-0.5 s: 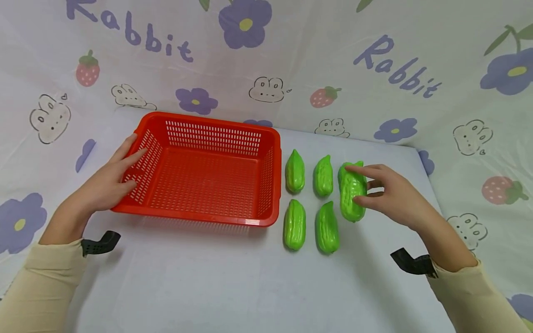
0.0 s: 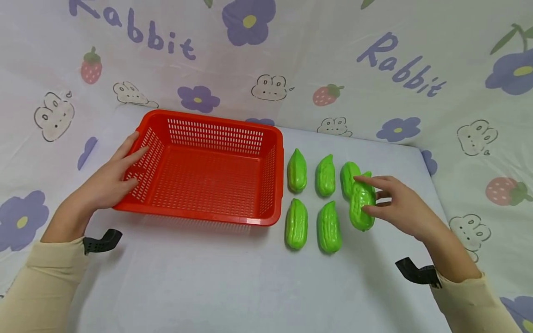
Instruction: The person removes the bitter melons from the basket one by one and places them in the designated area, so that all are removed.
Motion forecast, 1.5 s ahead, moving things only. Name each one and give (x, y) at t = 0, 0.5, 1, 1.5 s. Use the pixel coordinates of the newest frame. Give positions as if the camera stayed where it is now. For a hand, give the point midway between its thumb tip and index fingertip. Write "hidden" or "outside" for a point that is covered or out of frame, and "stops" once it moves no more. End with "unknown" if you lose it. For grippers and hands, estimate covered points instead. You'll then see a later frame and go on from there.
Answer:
green bitter melon: (362, 203) (366, 219) (364, 229) (365, 232)
right hand: (355, 192) (358, 205) (356, 216) (354, 219)

